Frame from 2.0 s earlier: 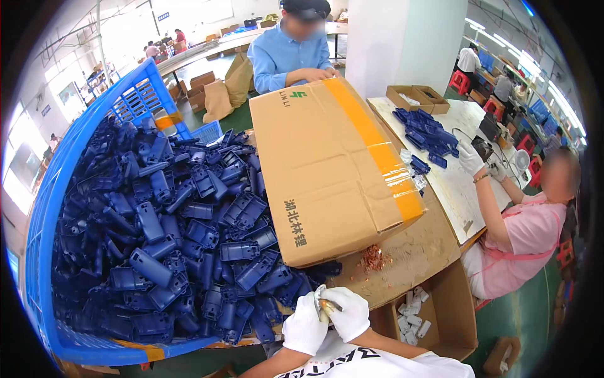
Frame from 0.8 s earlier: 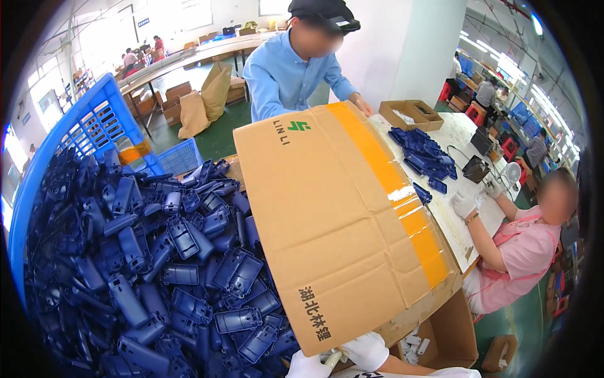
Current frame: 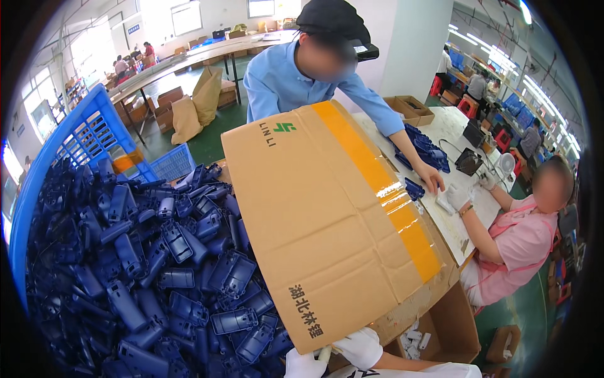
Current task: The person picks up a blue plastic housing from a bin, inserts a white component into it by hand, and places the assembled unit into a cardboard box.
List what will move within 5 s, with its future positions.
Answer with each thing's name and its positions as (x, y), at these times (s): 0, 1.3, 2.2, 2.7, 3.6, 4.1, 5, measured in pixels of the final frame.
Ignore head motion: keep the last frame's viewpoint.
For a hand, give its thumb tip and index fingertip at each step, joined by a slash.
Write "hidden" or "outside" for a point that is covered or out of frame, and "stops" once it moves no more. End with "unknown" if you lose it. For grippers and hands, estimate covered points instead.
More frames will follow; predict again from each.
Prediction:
white plastic housing: hidden (332, 347) (340, 350) hidden hidden hidden (339, 358)
left hand: (329, 347)/(321, 340) (328, 348)/(328, 343) (335, 354)/(332, 347) (308, 352)/(327, 336) (337, 349)/(331, 343) (332, 352)/(336, 343) (332, 349)/(325, 338)
right hand: (333, 348)/(326, 340) (332, 346)/(335, 333) (339, 350)/(337, 344) (343, 344)/(344, 336) (341, 348)/(345, 347) (342, 349)/(344, 348) (343, 358)/(335, 349)

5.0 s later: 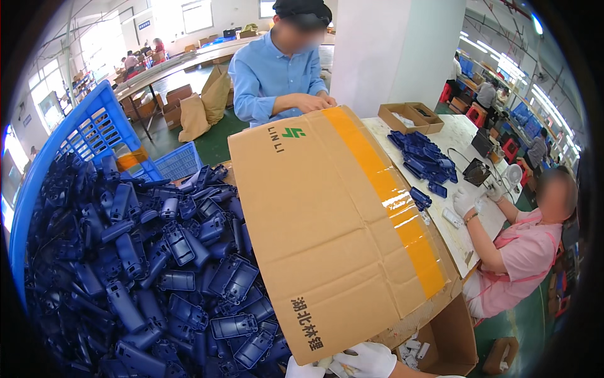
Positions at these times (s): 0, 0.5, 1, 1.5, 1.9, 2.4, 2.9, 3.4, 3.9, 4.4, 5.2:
white plastic housing: (338, 368) (337, 365) (340, 360) (390, 331) (446, 261) stops
left hand: (330, 357)/(325, 345) (331, 359)/(324, 347) (327, 356)/(318, 344) (321, 363)/(321, 350) (318, 367)/(324, 356) (318, 365)/(324, 357) (313, 362)/(318, 354) (312, 362)/(317, 357) (315, 365)/(320, 360) (314, 365)/(322, 359) (318, 365)/(326, 359)
right hand: (342, 367)/(334, 357) (339, 366)/(334, 357) (338, 367)/(334, 350) (391, 340)/(383, 331) (442, 273)/(447, 264) (406, 268)/(407, 255) (397, 263)/(396, 250) (402, 261)/(397, 251) (410, 247)/(403, 241) (416, 248)/(409, 242) (430, 277)/(430, 274)

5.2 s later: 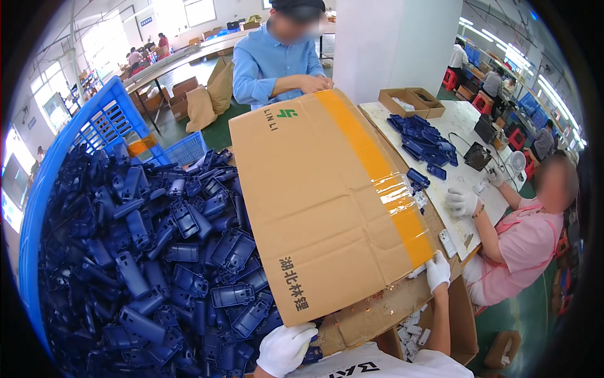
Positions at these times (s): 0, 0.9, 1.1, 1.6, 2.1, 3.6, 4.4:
white plastic housing: hidden hidden hidden (427, 270) (329, 331) (320, 336) (321, 335)
left hand: (311, 338)/(318, 331) (311, 341)/(320, 334) (311, 342)/(320, 335) (312, 344)/(320, 336) (332, 339)/(333, 322) (323, 338)/(319, 324) (327, 337)/(324, 319)
right hand: (428, 258)/(428, 255) (420, 263)/(429, 249) (422, 264)/(432, 250) (433, 262)/(434, 254) (349, 357)/(334, 357) (389, 289)/(385, 285) (389, 292)/(389, 284)

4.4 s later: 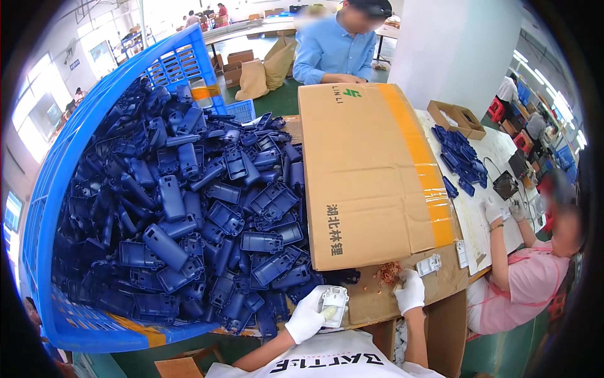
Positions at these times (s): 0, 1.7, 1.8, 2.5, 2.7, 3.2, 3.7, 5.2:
right hand: (400, 285)/(402, 276) (341, 303)/(340, 295) (341, 303)/(340, 295) (339, 301)/(342, 288) (336, 295)/(340, 286) (340, 298)/(342, 289) (340, 302)/(339, 291) (337, 308)/(337, 295)

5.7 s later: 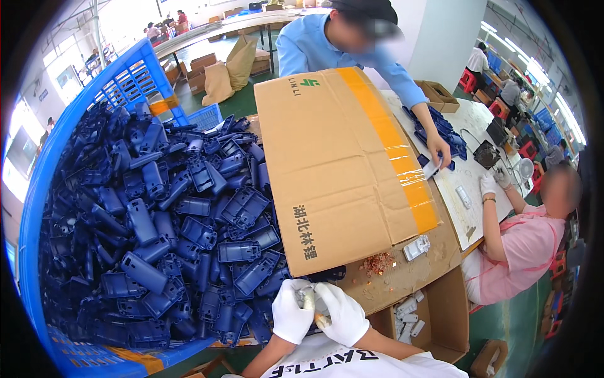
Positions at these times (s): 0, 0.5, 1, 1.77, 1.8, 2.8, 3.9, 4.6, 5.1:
white plastic housing: (311, 300) (308, 294) (309, 296) (309, 296) (308, 296) (318, 299) (329, 291) (314, 299) (315, 300)
left hand: (309, 291)/(304, 287) (310, 296)/(302, 280) (311, 299)/(304, 281) (312, 304)/(303, 281) (312, 304)/(303, 281) (317, 305)/(308, 283) (324, 303)/(316, 280) (316, 307)/(309, 284) (316, 306)/(308, 286)

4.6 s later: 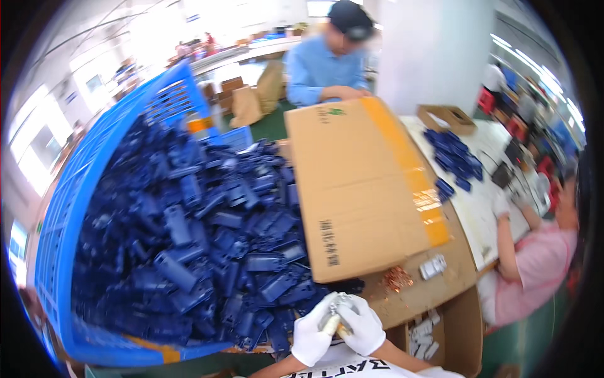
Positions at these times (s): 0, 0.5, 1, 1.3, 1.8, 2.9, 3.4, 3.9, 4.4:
white plastic housing: (336, 310) (336, 310) (336, 313) (339, 314) (339, 313) (467, 244) stops
white plastic housing: (433, 266) (433, 266) (433, 266) (433, 266) (433, 266) (430, 274) (438, 278) (366, 324) (358, 322)
left hand: (337, 316)/(332, 295) (337, 315)/(332, 297) (336, 319)/(331, 299) (337, 323)/(331, 303) (340, 323)/(335, 305) (333, 321)/(335, 310) (345, 325)/(348, 311) (363, 325)/(367, 316) (353, 325)/(354, 318)
right hand: (336, 328)/(335, 308) (333, 328)/(339, 307) (333, 330)/(339, 307) (334, 331)/(341, 309) (338, 329)/(340, 307) (445, 276)/(435, 261) (439, 288)/(440, 285) (370, 328)/(377, 323) (365, 323)/(371, 318)

